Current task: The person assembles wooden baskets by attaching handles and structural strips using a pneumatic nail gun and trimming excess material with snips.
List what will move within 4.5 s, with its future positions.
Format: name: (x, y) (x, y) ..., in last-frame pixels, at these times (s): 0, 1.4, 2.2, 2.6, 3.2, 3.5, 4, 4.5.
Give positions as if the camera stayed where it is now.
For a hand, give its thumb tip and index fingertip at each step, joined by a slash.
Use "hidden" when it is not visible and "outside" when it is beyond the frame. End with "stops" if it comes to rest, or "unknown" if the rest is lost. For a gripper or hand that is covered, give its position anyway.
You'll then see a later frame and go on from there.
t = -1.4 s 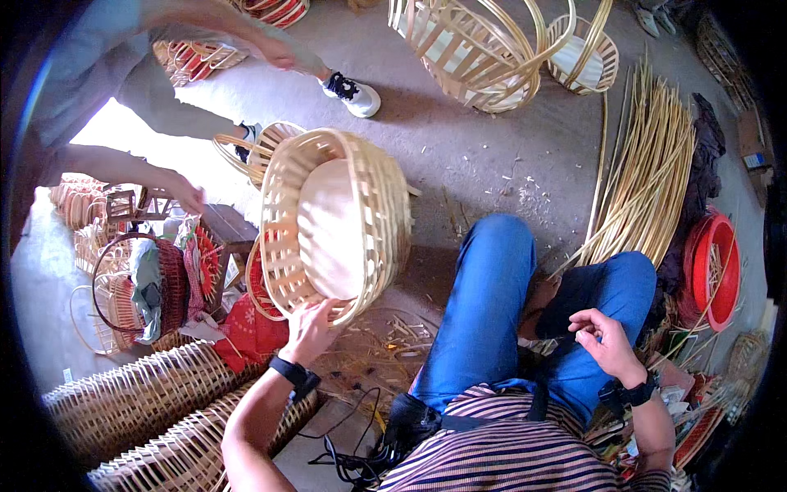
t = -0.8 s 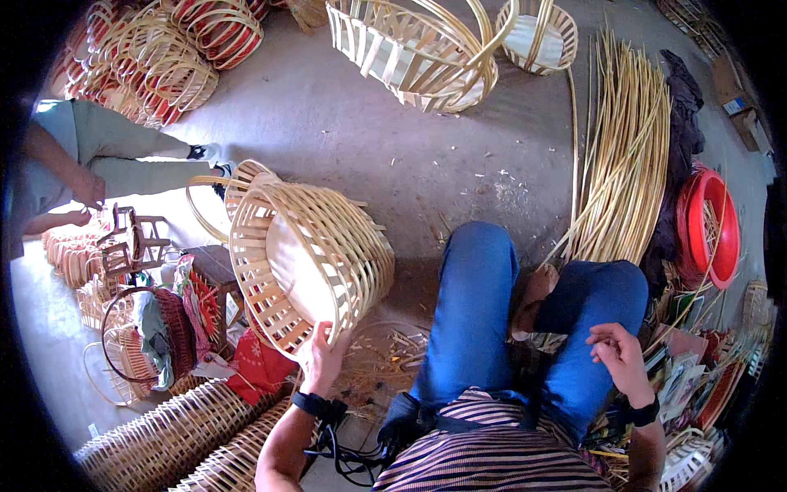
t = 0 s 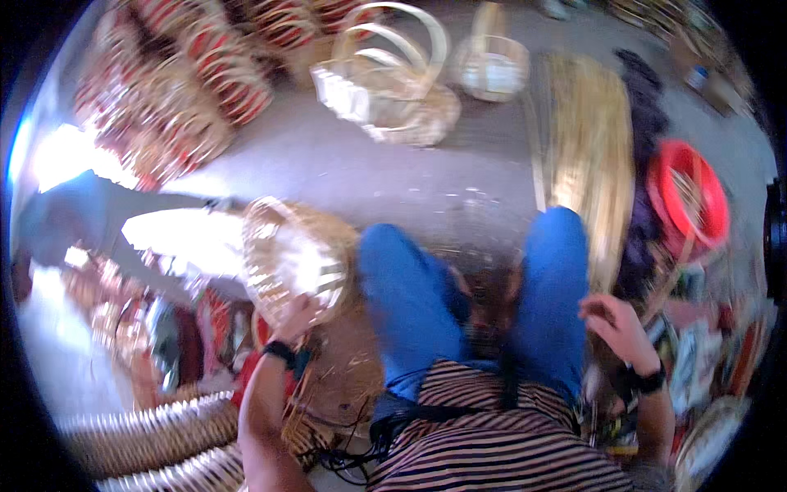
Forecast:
stack of woven baskets: (312, 261) (302, 283) stops
oval slatted basket: (293, 261) (485, 293) (505, 267) (498, 266) (504, 263) (497, 267) (504, 269) (509, 268)
long wooden handle strip: hidden hidden (498, 129) (480, 141) (473, 84) (462, 117) (500, 166) (508, 172)
yellow-green pneumatic nail gun: hidden hidden (645, 411) (645, 411) (645, 411) (639, 401) (674, 396) (587, 370)
left hand: (325, 287)/(324, 296) (504, 251)/(476, 252) (542, 190)/(525, 193) (520, 217)/(500, 165) (480, 276)/(498, 202) (485, 278)/(496, 203) (521, 274)/(535, 193) (535, 266)/(541, 181)
right hand: (595, 307)/(588, 293) (651, 290)/(656, 287) (517, 313)/(515, 312) (510, 312)/(499, 318) (630, 351)/(636, 344) (638, 394)/(652, 408) (668, 385)/(668, 385) (578, 391)/(591, 345)

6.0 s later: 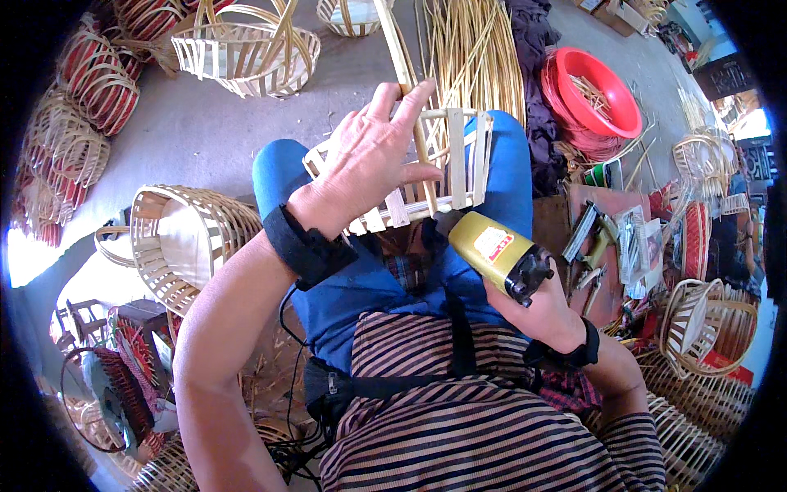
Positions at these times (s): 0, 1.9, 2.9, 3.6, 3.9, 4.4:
oval slatted basket: (412, 170) (417, 195) (432, 106) (395, 161) (405, 142) (404, 140)
long wooden handle strip: (403, 76) (383, 73) hidden (91, 40) (64, 128) (63, 92)
yellow-green pneumatic nail gun: (496, 255) (595, 239) (622, 297) (622, 297) (622, 297) hidden
left hand: (441, 163)/(438, 72) (413, 174)/(383, 88) (115, 14)/(176, 73) (154, 109)/(204, 139) (139, 143)/(185, 173) (169, 129)/(212, 166)
right hand: (493, 276)/(488, 254) (572, 248)/(570, 234) (463, 219)/(464, 172) (515, 157)/(509, 113) (646, 112)/(644, 82) unknown

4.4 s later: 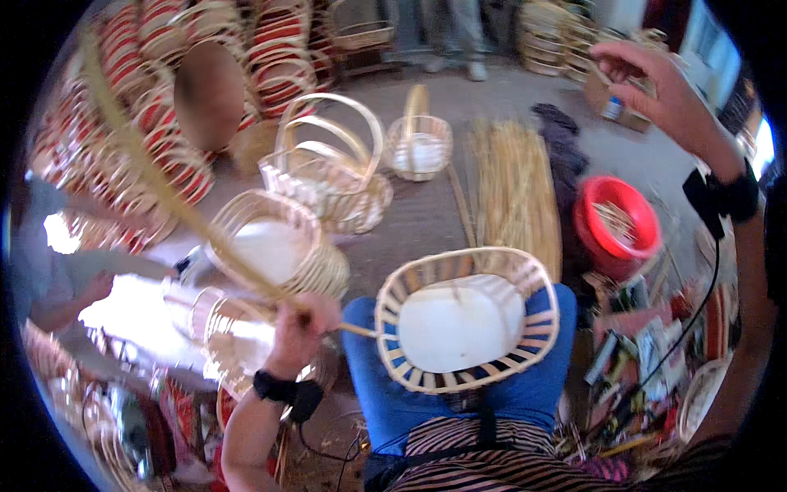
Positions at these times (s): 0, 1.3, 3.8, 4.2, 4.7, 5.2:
oval slatted basket: (465, 320) (443, 388) (475, 340) (475, 323) (477, 346) (434, 302)
long wooden handle strip: (178, 209) (430, 213) (461, 206) (553, 169) (395, 184) (400, 208)
left hand: (292, 288)/(323, 320) (336, 293)/(350, 318) (603, 212)/(599, 199) (591, 193)/(580, 170) (589, 239)/(615, 224) (553, 269)/(536, 258)
right hand: (628, 84)/(610, 52) (387, 251)/(477, 146) (673, 201)/(675, 184) (626, 199)/(618, 206) (575, 242)/(557, 260) (557, 244)/(544, 235)

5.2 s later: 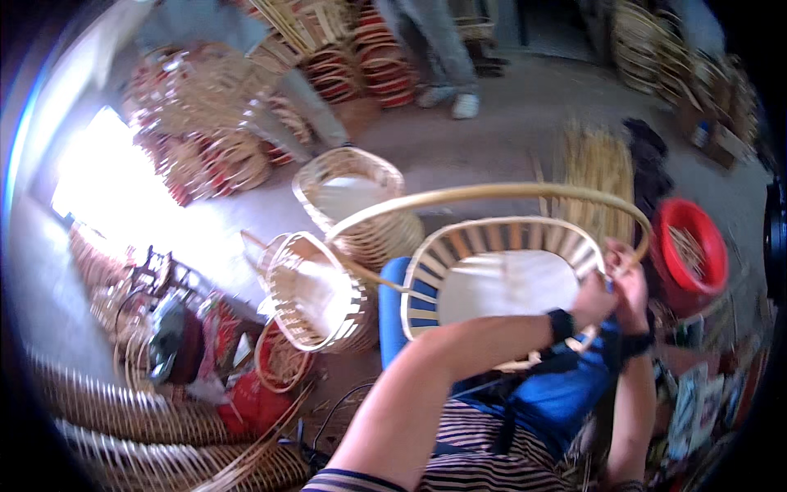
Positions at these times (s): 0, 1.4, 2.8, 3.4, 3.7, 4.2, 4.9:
oval slatted basket: (504, 283) (502, 309) (504, 305) (505, 308) (509, 309) (505, 307) (502, 328)
long wooden handle strip: (492, 191) (495, 192) (501, 204) (511, 200) (519, 200) (511, 198) (526, 186)
yellow-green pneumatic nail gun: (656, 437) (656, 437) (667, 458) (556, 402) (552, 394) (551, 391) (575, 368)
left hand: (617, 279)/(604, 266) (516, 289)/(515, 228) (518, 297)/(534, 245) (527, 297)/(545, 233) (532, 297)/(552, 235) (527, 296)/(542, 227) (525, 339)/(527, 248)
right hand: (624, 253)/(614, 242) (515, 330)/(502, 339) (667, 442)/(671, 442) (559, 421)/(573, 362) (548, 412)/(566, 357) (549, 411)/(564, 366) (568, 393)/(571, 374)

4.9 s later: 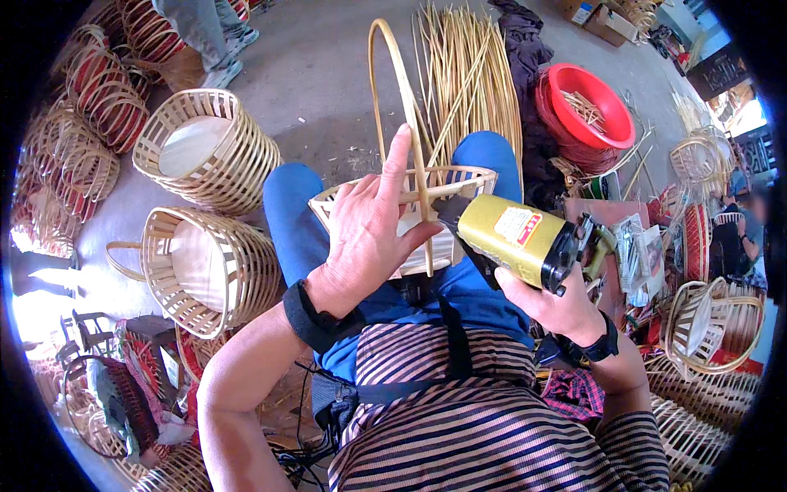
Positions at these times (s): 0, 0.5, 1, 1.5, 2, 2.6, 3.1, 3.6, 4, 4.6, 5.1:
oval slatted basket: (406, 219) (407, 217) (398, 217) (371, 165) (375, 207) (381, 196) (387, 204) (387, 203) (391, 204) (386, 199) (404, 201)
long wooden handle strip: (393, 55) (397, 56) (384, 88) outside (375, 16) (367, 3) (377, 12) (389, 8) (404, 1) outside outside
yellow-green pneumatic nail gun: (514, 239) (505, 232) (593, 256) (601, 295) (597, 294) hidden hidden hidden hidden hidden hidden
left hand: (436, 224)/(409, 121) (435, 215)/(399, 121) (348, 228)/(329, 169) (460, 192)/(459, 178) (472, 192)/(468, 175) (472, 185)/(472, 139) (386, 19)/(350, 9) (385, 10)/(340, 21) (382, 3)/(332, 14) (225, 103)/(225, 94) (257, 133)/(288, 145)
right hand: (510, 270)/(506, 248) (502, 264)/(497, 238) (589, 267)/(592, 257) (596, 295)/(603, 295) (600, 190)/(610, 179) (466, 45)/(475, 19) (454, 40)/(466, 30) (461, 15)/(471, 29) (499, 38)/(495, 48) (553, 57)/(516, 66) (548, 61)/(544, 58)

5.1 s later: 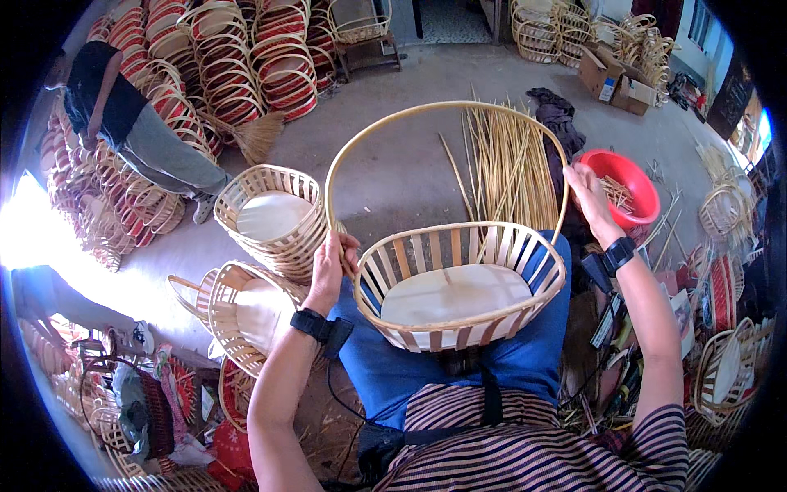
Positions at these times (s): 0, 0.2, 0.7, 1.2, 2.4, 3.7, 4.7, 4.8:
oval slatted basket: (459, 287) (464, 290) (485, 297) (483, 299) (462, 286) (454, 285) (448, 261) (450, 232)
long wooden handle strip: (449, 105) (463, 101) (525, 127) (513, 127) (491, 125) (464, 118) (480, 80) (461, 87)
left hand: (337, 218)/(362, 232) (365, 209)/(383, 235) (422, 235)/(428, 264) (397, 238)/(411, 266) (355, 171)/(354, 177) (435, 121)/(425, 109) (492, 150)/(493, 98) (482, 228)/(482, 188)
right hand: (573, 159)/(571, 155) (534, 157)/(555, 109) (446, 217)/(455, 178) (418, 222)/(435, 179) (411, 153)/(428, 123) (520, 150)/(531, 121) (536, 116)/(539, 132) (526, 131)/(515, 136)

